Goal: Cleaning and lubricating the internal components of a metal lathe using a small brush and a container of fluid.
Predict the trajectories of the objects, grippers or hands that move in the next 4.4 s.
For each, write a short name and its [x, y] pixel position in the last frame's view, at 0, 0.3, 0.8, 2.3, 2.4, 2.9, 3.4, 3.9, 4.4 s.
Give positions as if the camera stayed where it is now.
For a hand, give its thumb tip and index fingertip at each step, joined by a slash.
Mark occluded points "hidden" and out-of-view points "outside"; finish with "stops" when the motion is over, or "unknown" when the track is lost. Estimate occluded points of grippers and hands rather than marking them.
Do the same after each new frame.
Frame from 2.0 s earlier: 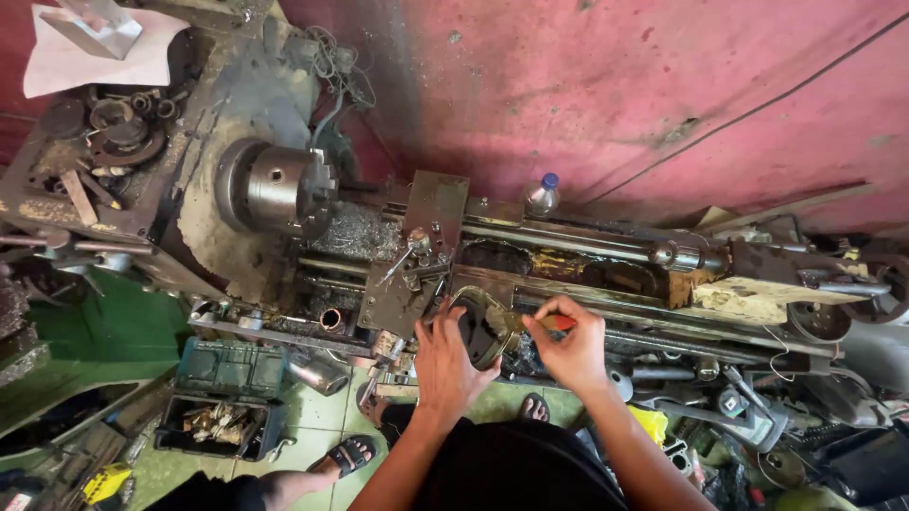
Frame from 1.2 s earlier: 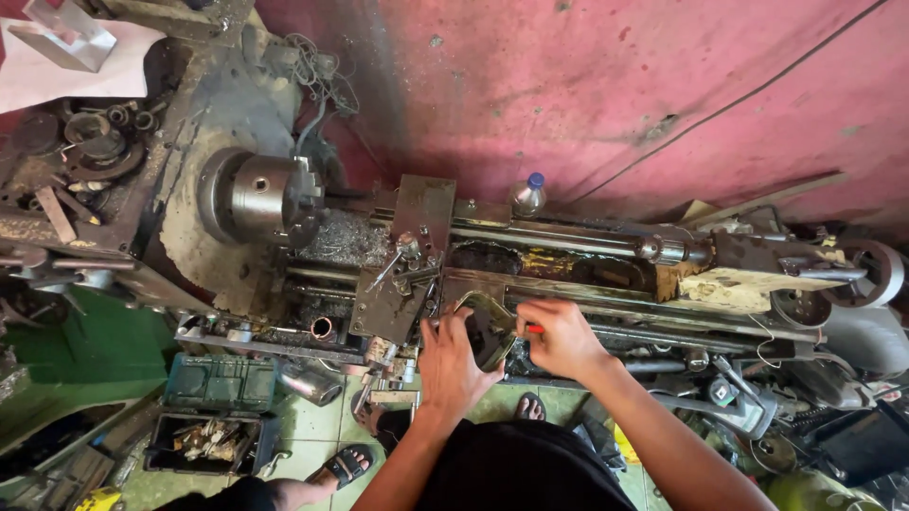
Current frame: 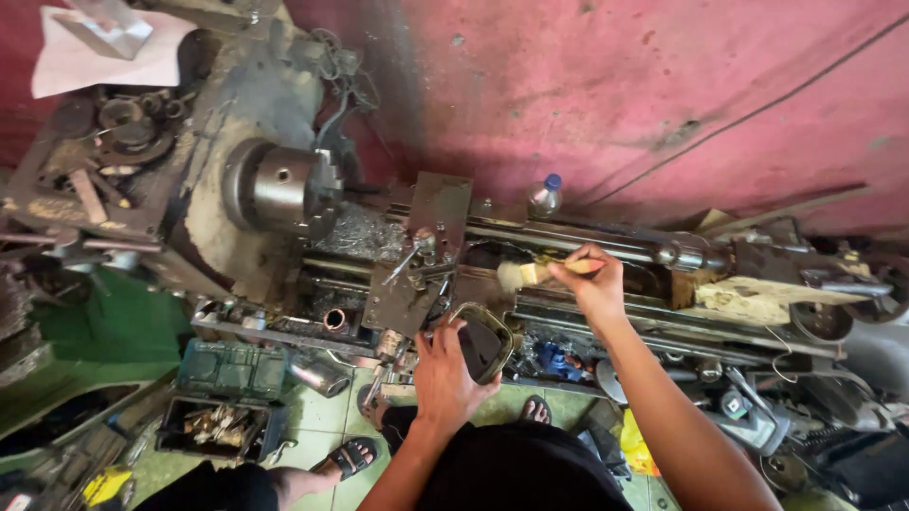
small red-tipped paintbrush: [548, 271] [509, 261] [540, 262] [498, 263] [505, 262] [525, 264] [563, 269] [570, 285] [592, 292]
right hand: [549, 266]/[567, 268] [507, 258]/[519, 256] [546, 263]/[543, 258] [491, 262]/[496, 261] [512, 268]/[508, 256] [526, 263]/[530, 260] [565, 272]/[565, 265] [571, 286]/[571, 282] [596, 292]/[595, 289]

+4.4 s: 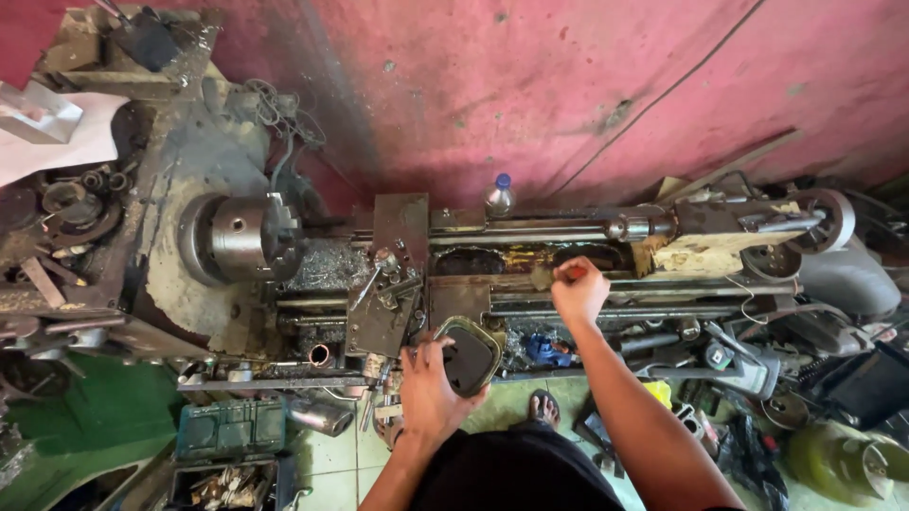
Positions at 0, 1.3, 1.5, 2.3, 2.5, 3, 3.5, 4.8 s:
small red-tipped paintbrush: [557, 277] [569, 284] [615, 281] [595, 294] [623, 280] [608, 279] [543, 289] [529, 272]
right hand: [561, 277]/[559, 274] [567, 286]/[566, 278] [623, 283]/[612, 277] [597, 299]/[586, 289] [626, 283]/[619, 276] [609, 273]/[612, 284] [541, 287]/[537, 285] [532, 273]/[527, 269]

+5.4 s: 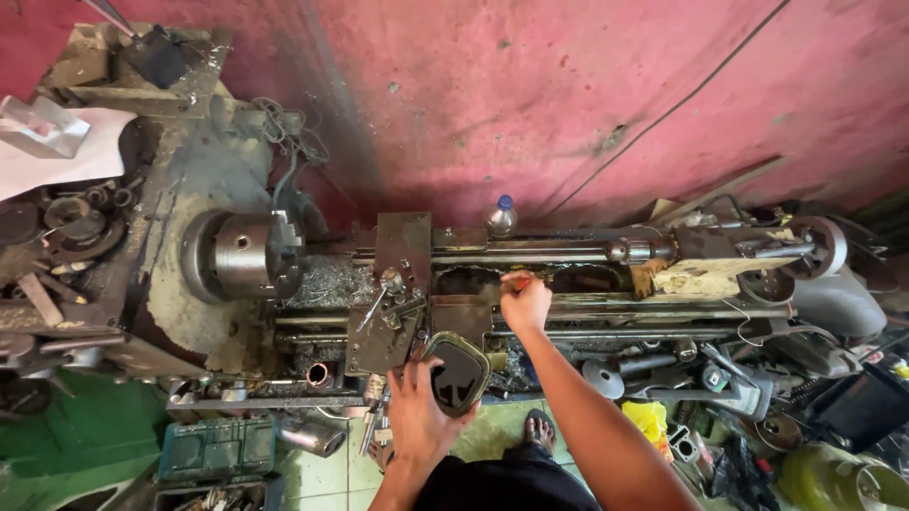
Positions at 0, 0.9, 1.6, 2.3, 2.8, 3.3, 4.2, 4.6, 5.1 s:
small square container of dark oil: [456, 373] [440, 380] [440, 383] [449, 379] [448, 382] [458, 373] [478, 374] [477, 369] [478, 358]
small red-tipped paintbrush: [506, 288] [467, 285] [480, 283] [483, 290] [512, 288] [531, 316] [547, 320] [582, 300] [535, 335]
left hand: [477, 406]/[437, 365] [465, 406]/[419, 374] [466, 413]/[420, 377] [473, 412]/[430, 374] [473, 416]/[429, 373] [481, 406]/[442, 366] [504, 407]/[459, 362] [496, 403]/[452, 355] [494, 397]/[464, 345]
right hand: [512, 288]/[501, 281] [465, 285]/[467, 280] [486, 280]/[482, 272] [489, 290]/[487, 287] [515, 279]/[518, 281] [532, 309]/[535, 314] [550, 315]/[551, 319] [585, 295]/[587, 300] [540, 329]/[543, 327]

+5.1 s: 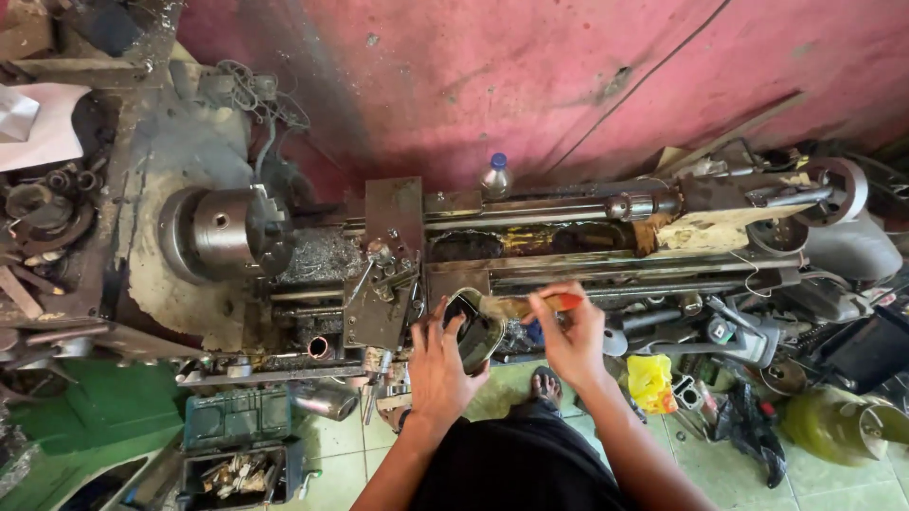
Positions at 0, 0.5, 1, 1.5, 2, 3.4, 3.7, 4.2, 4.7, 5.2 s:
small red-tipped paintbrush: [527, 305] [500, 319] [499, 316] [531, 306] [535, 304] [524, 273] [550, 273] [586, 280] [555, 286] [577, 279]
right hand: [531, 299]/[535, 296] [495, 320]/[494, 315] [495, 317]/[495, 313] [544, 294]/[549, 296] [549, 292]/[553, 291] [522, 267]/[523, 265] [552, 261]/[550, 261] [589, 268]/[592, 271] [555, 281]/[555, 273] [584, 282]/[575, 272]

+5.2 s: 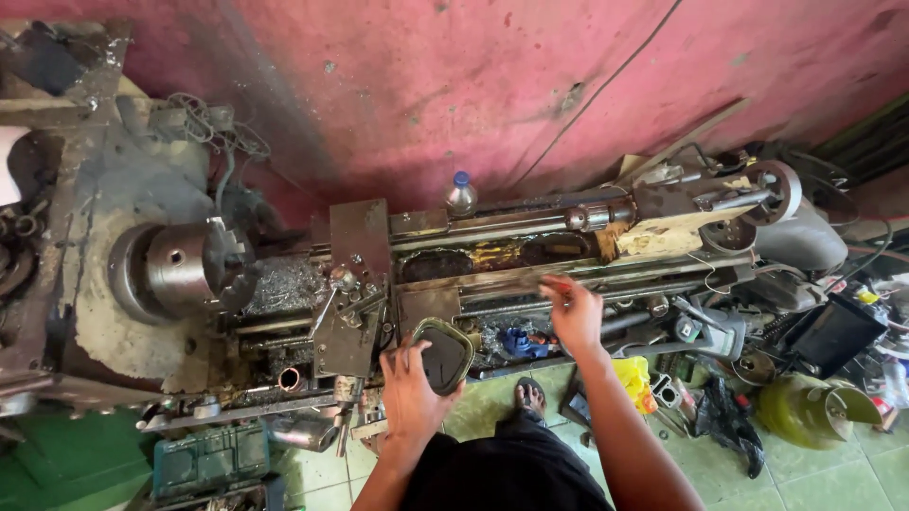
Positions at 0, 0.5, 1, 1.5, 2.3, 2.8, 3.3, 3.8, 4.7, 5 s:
small red-tipped paintbrush: [545, 287] [565, 283] [575, 276] [556, 276] [585, 277] [491, 292] [522, 285] [502, 303] [522, 283] [515, 280]
right hand: [552, 289]/[544, 280] [573, 288]/[560, 284] [578, 276]/[573, 270] [548, 271]/[552, 274] [586, 271]/[583, 275] [487, 292]/[487, 289] [526, 281]/[528, 280] [513, 319]/[496, 311] [526, 288]/[518, 282] [523, 281]/[510, 280]

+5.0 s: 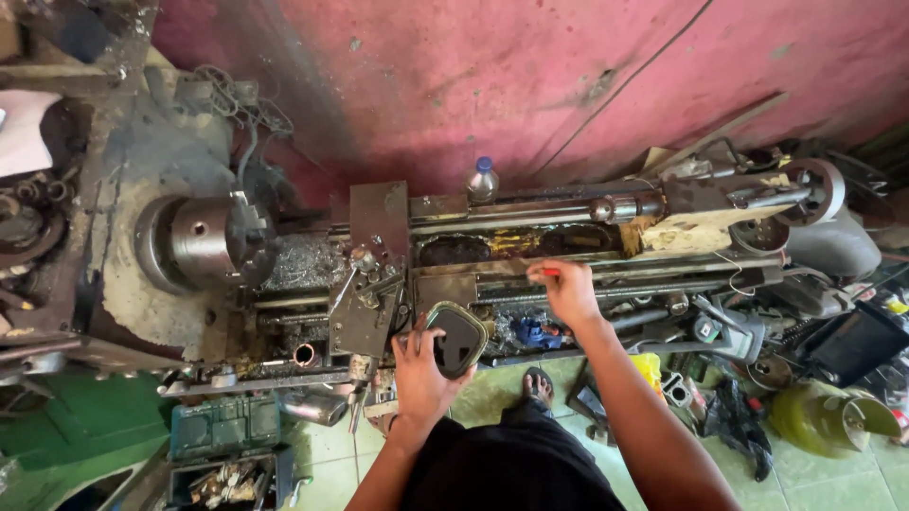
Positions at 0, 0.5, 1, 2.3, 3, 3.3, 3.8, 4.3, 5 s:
small red-tipped paintbrush: [534, 270] [526, 270] [514, 272] [521, 293] [519, 275] [532, 262] [507, 258] [605, 263] [624, 269]
right hand: [541, 271]/[528, 270] [528, 275]/[522, 271] [516, 278]/[507, 275] [534, 304]/[516, 295] [514, 269]/[514, 273] [535, 252]/[530, 255] [512, 252]/[508, 253] [612, 258]/[609, 263] [619, 261]/[614, 261]

